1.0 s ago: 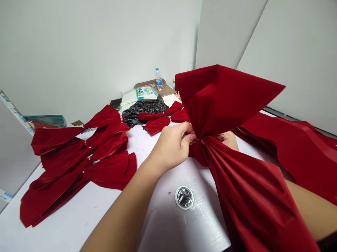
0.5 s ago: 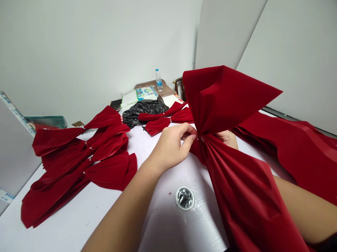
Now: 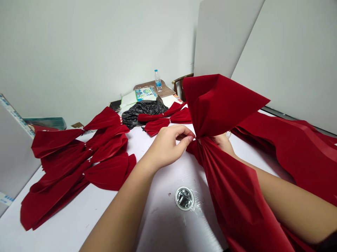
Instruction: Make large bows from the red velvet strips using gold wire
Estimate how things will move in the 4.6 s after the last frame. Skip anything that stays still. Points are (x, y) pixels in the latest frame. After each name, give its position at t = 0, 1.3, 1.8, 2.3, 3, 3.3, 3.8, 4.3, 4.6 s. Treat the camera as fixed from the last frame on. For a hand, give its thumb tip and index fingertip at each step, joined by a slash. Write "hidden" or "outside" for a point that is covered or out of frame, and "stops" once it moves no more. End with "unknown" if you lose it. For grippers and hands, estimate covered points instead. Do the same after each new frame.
large red velvet bow: (210, 143) (211, 142) (215, 166) (210, 144) (209, 143) (208, 143) (207, 144) (209, 141) (207, 144)
left hand: (191, 139)/(195, 140) (195, 138)/(196, 137) (200, 142)/(197, 144) (195, 134)/(194, 135) (196, 140)/(195, 140) (194, 140)/(195, 143) (196, 141)/(196, 144) (194, 138)/(197, 137) (193, 140)/(194, 142)

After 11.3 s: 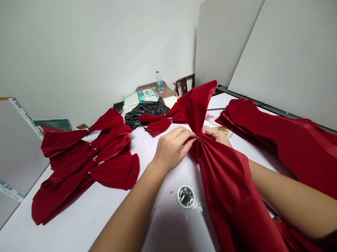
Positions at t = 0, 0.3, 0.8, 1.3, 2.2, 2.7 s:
large red velvet bow: (204, 141) (204, 141) (202, 144) (204, 141) (202, 144) (203, 150)
gold wire tie: (197, 138) (196, 138) (195, 137) (195, 136) (196, 144) (196, 148)
left hand: (193, 139)/(195, 138) (194, 139)/(195, 139) (194, 141)/(194, 145) (190, 137)/(194, 135) (195, 141)/(194, 145) (197, 150)/(190, 147)
right hand: (195, 141)/(198, 141) (195, 141)/(198, 141) (194, 141)/(198, 143) (196, 140)/(201, 141) (192, 143)/(199, 144) (192, 150)/(191, 145)

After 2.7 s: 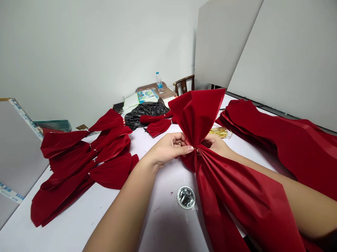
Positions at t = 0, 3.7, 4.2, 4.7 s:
left hand: (198, 150)/(191, 147) (186, 149)/(184, 154) (187, 148)/(185, 148) (190, 154)/(189, 149)

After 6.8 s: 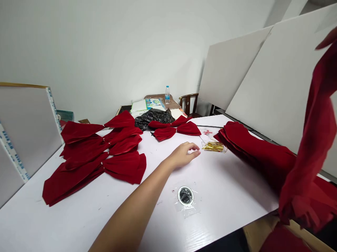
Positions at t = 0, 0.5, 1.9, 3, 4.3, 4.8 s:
red velvet strip with notched ends: hidden hidden (197, 175) (178, 156) (161, 152) (162, 152)
left hand: (199, 152)/(199, 151) (165, 105)/(194, 108) (174, 131)/(172, 135) (140, 114)/(137, 114) (101, 156)/(94, 158) (101, 156)/(94, 158)

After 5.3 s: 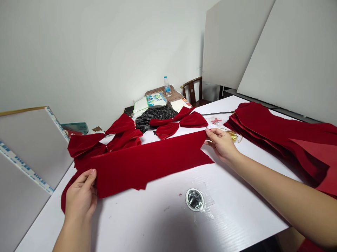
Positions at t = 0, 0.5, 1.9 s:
left hand: (101, 169)/(95, 170) (95, 163)/(85, 161) unknown

